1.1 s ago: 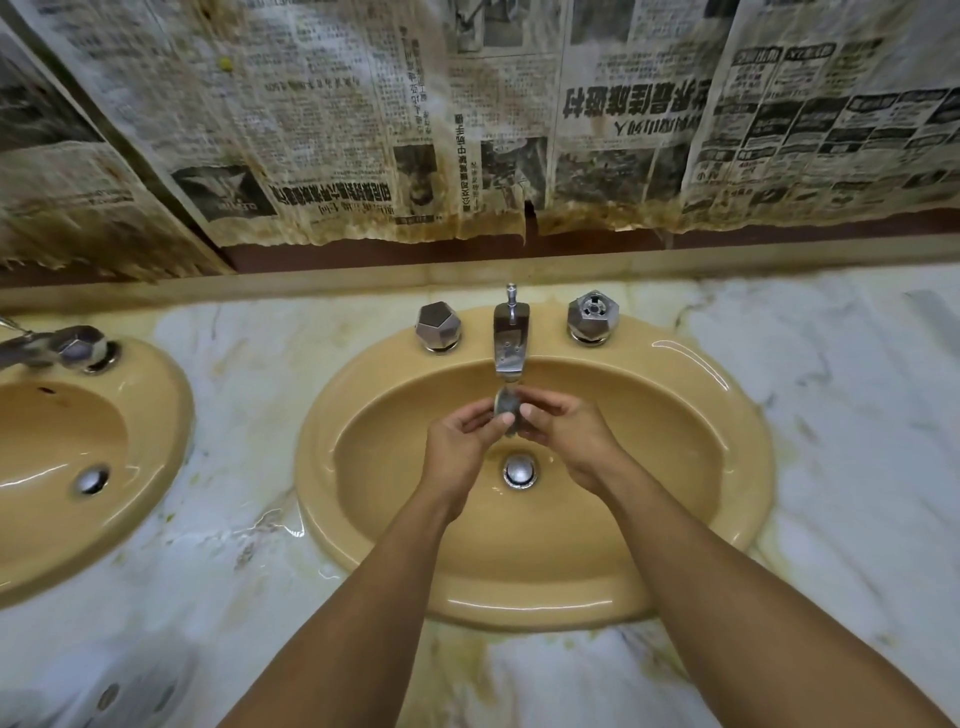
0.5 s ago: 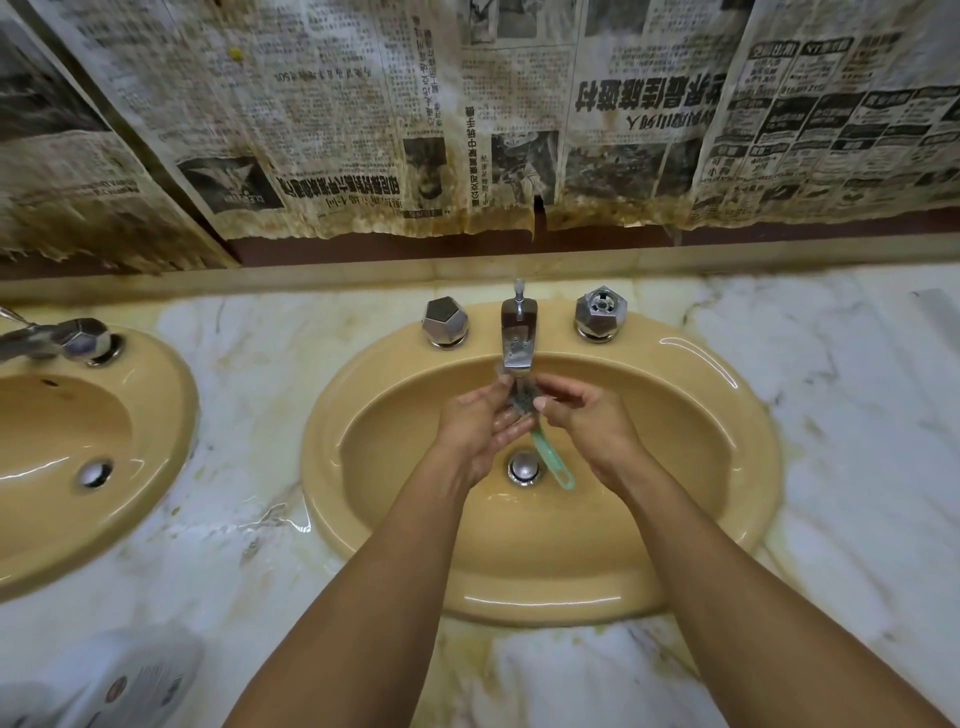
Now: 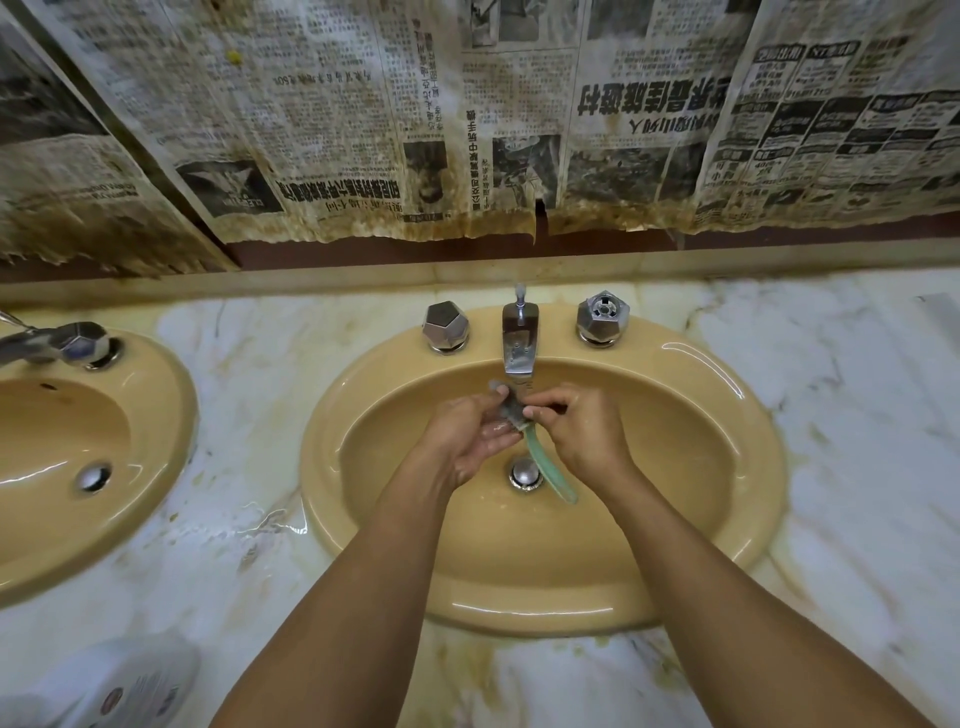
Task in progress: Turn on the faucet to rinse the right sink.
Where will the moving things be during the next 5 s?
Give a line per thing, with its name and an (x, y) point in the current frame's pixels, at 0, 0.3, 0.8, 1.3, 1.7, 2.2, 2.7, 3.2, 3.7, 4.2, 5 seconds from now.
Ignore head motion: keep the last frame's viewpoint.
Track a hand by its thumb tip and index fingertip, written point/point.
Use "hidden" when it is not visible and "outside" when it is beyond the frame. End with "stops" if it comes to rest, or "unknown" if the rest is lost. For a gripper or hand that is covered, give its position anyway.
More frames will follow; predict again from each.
green-handled scrub brush: (530, 434) (529, 410) (524, 414) (526, 415) (513, 424) (340, 517) (166, 686) outside (232, 677) stops
left hand: (508, 395)/(516, 399) (519, 400)/(526, 392) (507, 395)/(508, 381) (509, 402)/(513, 382) (513, 409)/(512, 382) (354, 453)/(343, 428) (214, 542)/(210, 544) (231, 564)/(229, 568) (400, 607)/(407, 526) (403, 610)/(411, 539) (403, 610)/(411, 538)
right hand: (529, 411)/(523, 398) (529, 421)/(516, 389) (528, 416)/(527, 394) (533, 421)/(531, 385) (520, 427)/(517, 390) (386, 512)/(369, 445) (245, 623)/(215, 569) (326, 598)/(324, 537) (552, 424)/(554, 367) (619, 350)/(573, 331) (597, 342)/(581, 308)

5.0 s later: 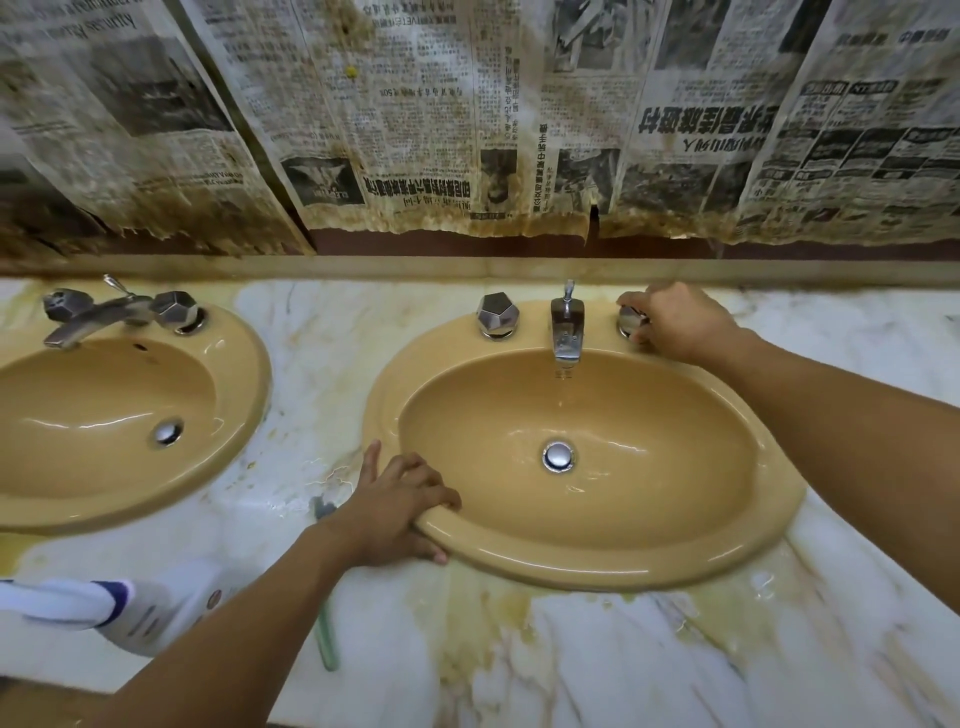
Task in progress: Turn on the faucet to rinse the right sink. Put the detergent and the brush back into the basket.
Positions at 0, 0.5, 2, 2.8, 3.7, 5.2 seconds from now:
green-handled scrub brush: (324, 593) (324, 593) (326, 569) (60, 595) outside outside
white detergent spray bottle with purple nozzle: (158, 606) (158, 606) (178, 571) outside outside outside
left hand: (452, 557)/(458, 499) (451, 557)/(453, 502) (182, 607)/(142, 568) outside outside outside
right hand: (636, 337)/(623, 306) (581, 394)/(589, 371) (311, 552)/(344, 517) (45, 627)/(60, 583) outside outside

